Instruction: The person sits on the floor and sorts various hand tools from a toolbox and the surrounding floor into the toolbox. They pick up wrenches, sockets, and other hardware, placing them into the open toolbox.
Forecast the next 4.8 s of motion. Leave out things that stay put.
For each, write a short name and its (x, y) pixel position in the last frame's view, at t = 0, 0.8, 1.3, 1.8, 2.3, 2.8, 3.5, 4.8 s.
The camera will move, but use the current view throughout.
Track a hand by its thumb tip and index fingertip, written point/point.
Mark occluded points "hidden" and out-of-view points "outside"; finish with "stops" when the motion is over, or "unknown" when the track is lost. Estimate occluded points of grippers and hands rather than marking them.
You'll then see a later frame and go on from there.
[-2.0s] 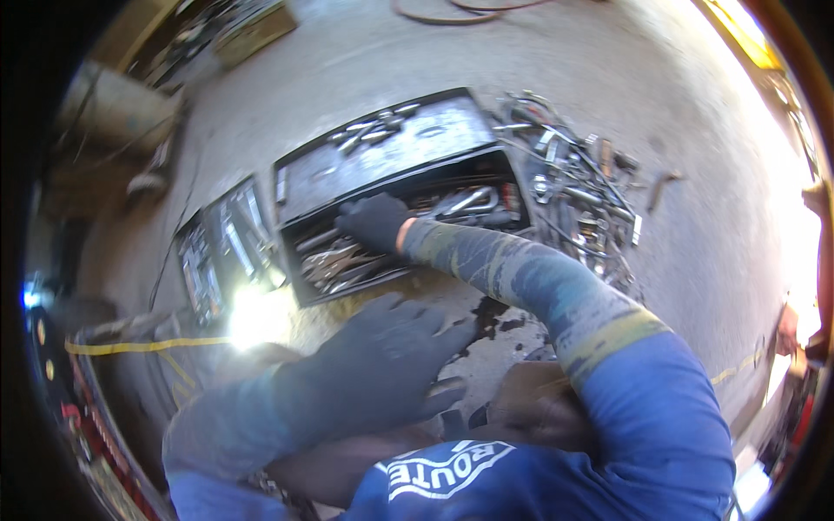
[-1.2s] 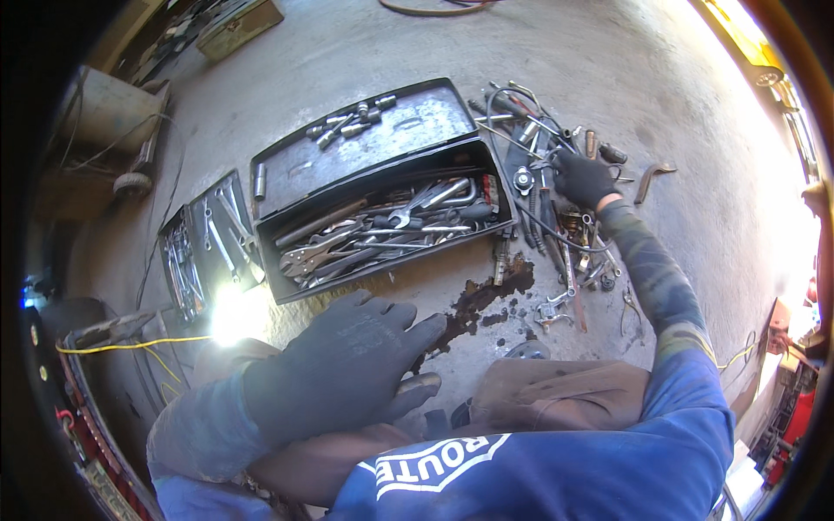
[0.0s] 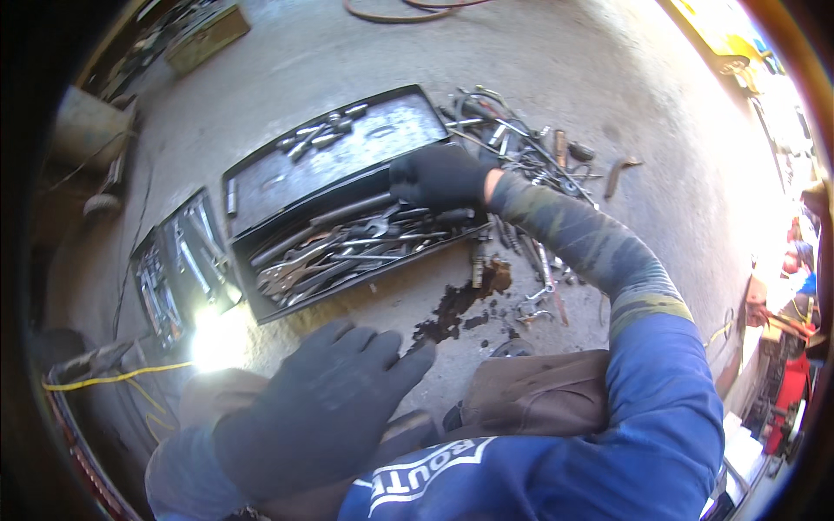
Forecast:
black and orange screwdriver: hidden hidden hidden hidden (544, 197) (590, 86) (370, 182) (358, 124)
left hand: (424, 429)/(425, 352) (432, 381)/(431, 325) (436, 409)/(438, 344) (418, 430)/(419, 357) (422, 388)/(414, 327) (424, 392)/(421, 331) (441, 408)/(440, 343) (420, 391)/(419, 326)
right hand: (404, 188)/(409, 178) (476, 135)/(468, 130) (373, 240)/(355, 224) (471, 153)/(475, 146) (542, 195)/(536, 193) (582, 81)/(573, 60) (398, 188)/(378, 174) (559, 219)/(562, 212)

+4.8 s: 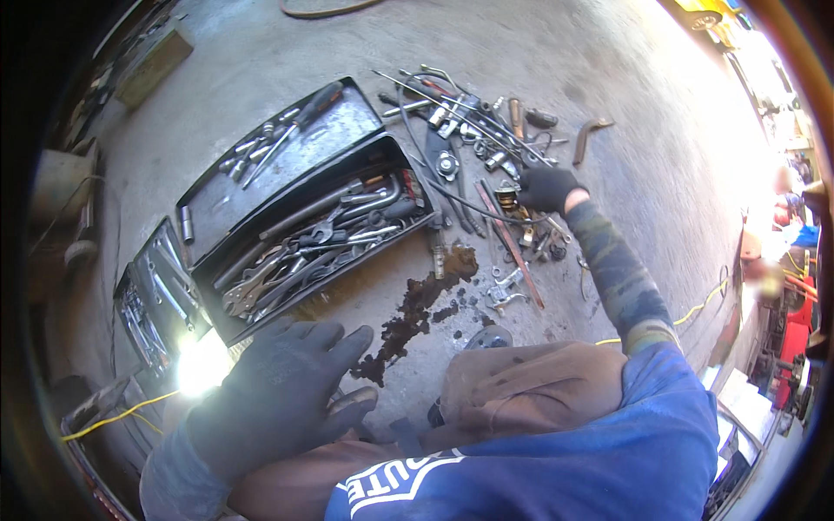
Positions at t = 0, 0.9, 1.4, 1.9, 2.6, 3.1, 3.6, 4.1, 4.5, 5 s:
round brass thermostat: (508, 199) (502, 155) (386, 178) stops
long silver wrench: hidden hidden hidden hidden (557, 247) (483, 231) (509, 239) (527, 210) (312, 276) (287, 290)
rusty hacksaw blade: (511, 245) (511, 245) (511, 245) (511, 245) (511, 245) (511, 245) (515, 234) (508, 181) (256, 291) (305, 271)
left hand: (368, 406)/(361, 338) (388, 426)/(381, 354) (386, 422)/(378, 358) (373, 432)/(372, 358) (354, 419)/(346, 345) (349, 435)/(340, 360) (347, 443)/(336, 371) (388, 447)/(375, 390) (392, 450)/(382, 401) (387, 455)/(380, 403)
right hand: (524, 193)/(528, 185) (498, 170)/(497, 143) (446, 134)/(430, 112) (556, 229)/(557, 218) (548, 260)/(554, 264) (503, 247)/(512, 229) (527, 261)/(534, 256) (567, 229)/(562, 215) (342, 241)/(334, 235) (315, 269)/(311, 257)

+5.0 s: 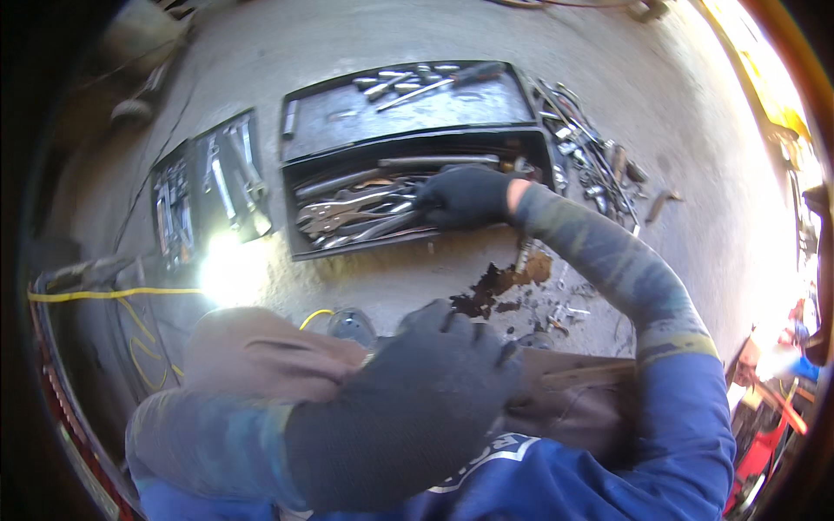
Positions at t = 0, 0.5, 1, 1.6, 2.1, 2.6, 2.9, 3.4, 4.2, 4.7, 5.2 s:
rusty hacksaw blade: (428, 215) (461, 218) stops
bunch of short wrenches: hidden (596, 283) (596, 283) (593, 280) (652, 269) (480, 172) (494, 187) stops
small thin wrench: (566, 266) (566, 266) (566, 266) (566, 266) (566, 266) (566, 266) (566, 266) (566, 266) (574, 281) (561, 324) (562, 197)
bunch of small metal hardware: (560, 317) (560, 317) (560, 317) (560, 317) (560, 317) (560, 317) (560, 317) (560, 317) (560, 317) (556, 329) (524, 210)
left hand: (484, 418)/(491, 363) (464, 413)/(491, 336) (456, 409)/(484, 327) (465, 409)/(491, 330) (490, 407)/(497, 340) (504, 411)/(506, 342) (495, 402)/(504, 336) (486, 399)/(507, 320) (456, 398)/(480, 317) (480, 418)/(491, 345) (500, 421)/(510, 373)
right hand: (424, 218)/(417, 205) (610, 262)/(615, 265) (615, 278)/(612, 279) (590, 281)/(609, 282) (654, 264)/(641, 258) (517, 180)/(501, 154) (545, 183)/(537, 161) (580, 229)/(587, 223) (578, 308)/(580, 296) (562, 337)/(570, 322) (572, 243)/(578, 243)

